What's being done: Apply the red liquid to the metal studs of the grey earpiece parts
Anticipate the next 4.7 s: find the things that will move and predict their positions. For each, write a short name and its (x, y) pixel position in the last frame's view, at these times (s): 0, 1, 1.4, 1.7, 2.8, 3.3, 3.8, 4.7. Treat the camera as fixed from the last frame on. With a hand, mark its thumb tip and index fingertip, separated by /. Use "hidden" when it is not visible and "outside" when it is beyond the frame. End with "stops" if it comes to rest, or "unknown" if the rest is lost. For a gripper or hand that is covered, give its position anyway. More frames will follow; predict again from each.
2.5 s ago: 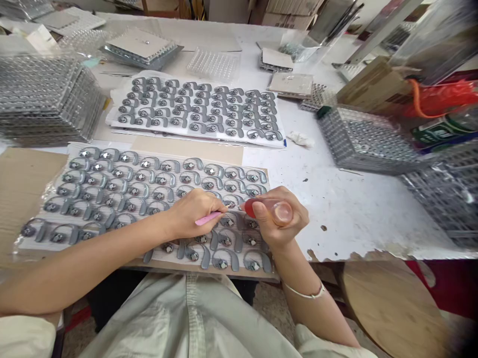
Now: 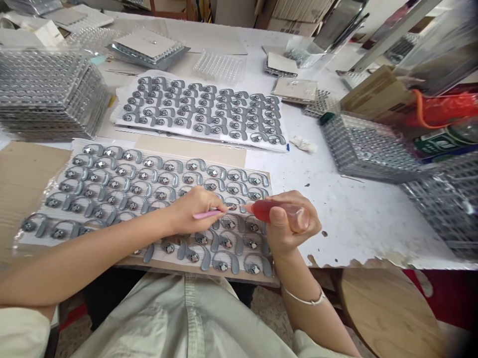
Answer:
pink applicator stick: (210, 214) (124, 226) (112, 226) (138, 227) (132, 158) (141, 171) (111, 144) (172, 193)
squeeze bottle of red liquid: (275, 212) (292, 193) (306, 182) (300, 192) hidden hidden hidden (300, 197)
left hand: (222, 214)/(226, 219) (143, 213)/(146, 209) (137, 210)/(137, 206) (153, 212)/(157, 209) (138, 161)/(136, 167) (142, 186)/(139, 193) (132, 155)/(146, 164) (192, 193)/(194, 197)
right hand: (270, 206)/(273, 202) (308, 175)/(301, 182) (329, 162)/(307, 175) (347, 181)/(296, 188) unknown

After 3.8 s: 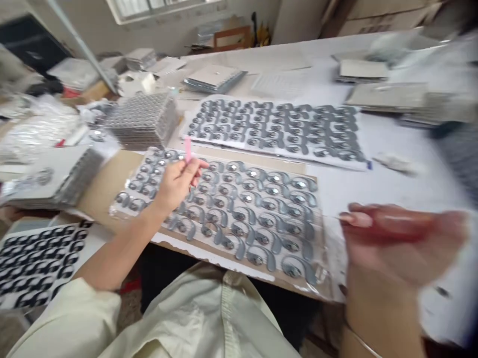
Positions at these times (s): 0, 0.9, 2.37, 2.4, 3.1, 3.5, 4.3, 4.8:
pink applicator stick: (188, 154) (230, 198) (256, 257) stops
squeeze bottle of red liquid: hidden (391, 227) (305, 230) (305, 230) (303, 229) (305, 228) (307, 228) (313, 230)
left hand: (202, 163)/(208, 171) (251, 200)/(249, 206) (261, 247)/(262, 246) (262, 247)/(262, 246) (262, 247)/(260, 248) (262, 246)/(261, 246) stops

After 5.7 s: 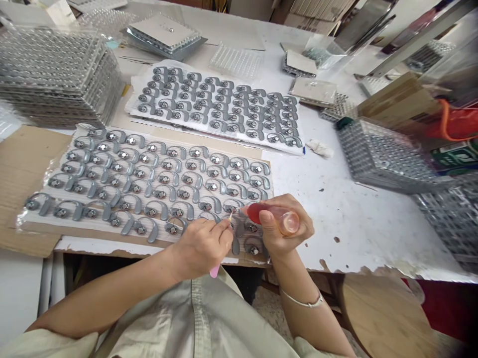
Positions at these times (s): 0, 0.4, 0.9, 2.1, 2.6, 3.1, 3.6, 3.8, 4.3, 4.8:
pink applicator stick: (222, 245) (221, 243) (214, 237) (208, 218) (207, 216) (207, 215) (207, 215) (207, 215) (205, 211) (193, 191)
squeeze bottle of red liquid: (271, 216) (272, 219) (272, 222) (271, 223) (269, 223) (267, 223) (265, 223) (265, 224) (314, 205) (317, 194)
left hand: (228, 232)/(227, 235) (226, 230)/(225, 236) (218, 226)/(225, 228) (220, 218)/(225, 217) (220, 216)/(224, 215) (219, 215)/(223, 215) (219, 215)/(224, 215) (219, 215)/(224, 215) (217, 214)/(221, 213) (210, 188)/(211, 185)
right hand: (258, 209)/(265, 206) (257, 211)/(266, 209) (256, 213)/(265, 211) (255, 215)/(265, 211) (253, 216)/(262, 212) (252, 218)/(261, 212) (250, 219)/(259, 211) (249, 218)/(258, 211) (346, 186)/(321, 196) (350, 178)/(323, 188)

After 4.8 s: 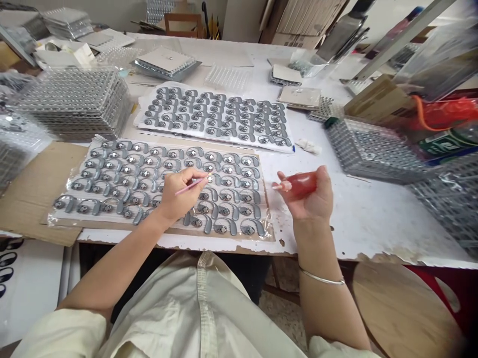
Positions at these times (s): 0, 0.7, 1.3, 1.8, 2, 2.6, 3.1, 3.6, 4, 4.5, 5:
pink applicator stick: (192, 185) (211, 238) (217, 245) (218, 244) (217, 244) (217, 245) (217, 244) (218, 245) (218, 245) (216, 245) (208, 230)
squeeze bottle of red liquid: (302, 184) (276, 199) (250, 211) (247, 210) (248, 210) (249, 209) (252, 210) (260, 214) (258, 212) (256, 213) (257, 217)
left hand: (207, 182)/(208, 179) (216, 228)/(221, 229) (220, 231)/(222, 233) (219, 232)/(221, 234) (219, 231)/(221, 235) (219, 231)/(221, 234) (220, 232)/(221, 235) (219, 235)/(221, 233) (220, 234)/(221, 232) (220, 231)/(221, 232) (214, 221)/(217, 223)
right hand: (326, 167)/(308, 179) (273, 197)/(276, 189) (242, 206)/(249, 201) (239, 205)/(245, 200) (240, 205)/(246, 201) (242, 205)/(247, 200) (243, 204)/(250, 201) (253, 207)/(259, 204) (251, 205)/(257, 203) (247, 207)/(255, 204) (246, 213)/(254, 210)

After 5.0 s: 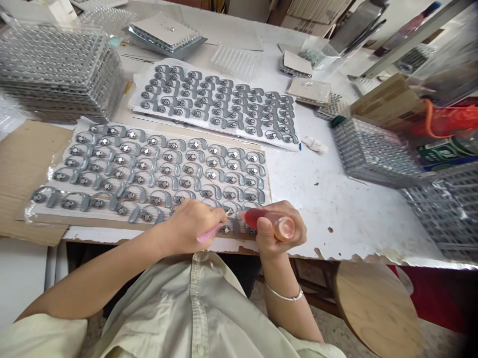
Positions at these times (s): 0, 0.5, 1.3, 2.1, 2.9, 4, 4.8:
pink applicator stick: (211, 231) (207, 211) (207, 209) (207, 205) (207, 203) (183, 253) (213, 272)
squeeze bottle of red liquid: (268, 222) (272, 226) (266, 224) (261, 225) (257, 225) (297, 191) (268, 250)
left hand: (219, 222)/(222, 223) (217, 213)/(223, 214) (216, 212)/(222, 213) (216, 211)/(221, 212) (217, 210)/(220, 210) (201, 241)/(205, 241) (221, 254)/(224, 252)
right hand: (257, 216)/(264, 213) (263, 221)/(271, 213) (255, 219)/(263, 213) (250, 221)/(259, 212) (245, 223)/(259, 213) (323, 180)/(306, 184) (266, 258)/(272, 239)

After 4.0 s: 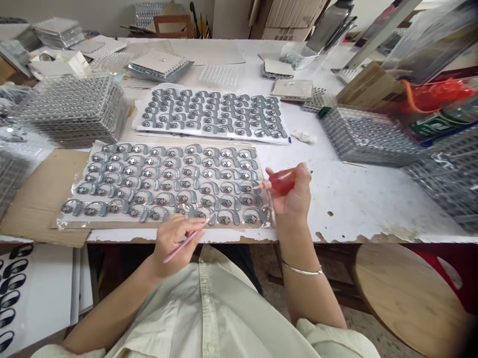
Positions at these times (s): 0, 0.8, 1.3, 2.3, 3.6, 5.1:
pink applicator stick: (186, 242) (216, 259) (219, 261) (218, 260) (216, 260) (210, 254)
squeeze bottle of red liquid: (286, 180) (259, 231) (252, 230) (254, 228) (256, 227) (255, 234)
left hand: (202, 231)/(204, 230) (221, 243)/(225, 242) (223, 245)/(226, 241) (223, 243)/(224, 241) (223, 241)/(223, 242) (213, 239)/(222, 242)
right hand: (304, 166)/(294, 173) (257, 237)/(261, 221) (245, 234)/(253, 219) (247, 228)/(255, 216) (250, 225)/(258, 215) (244, 233)/(257, 221)

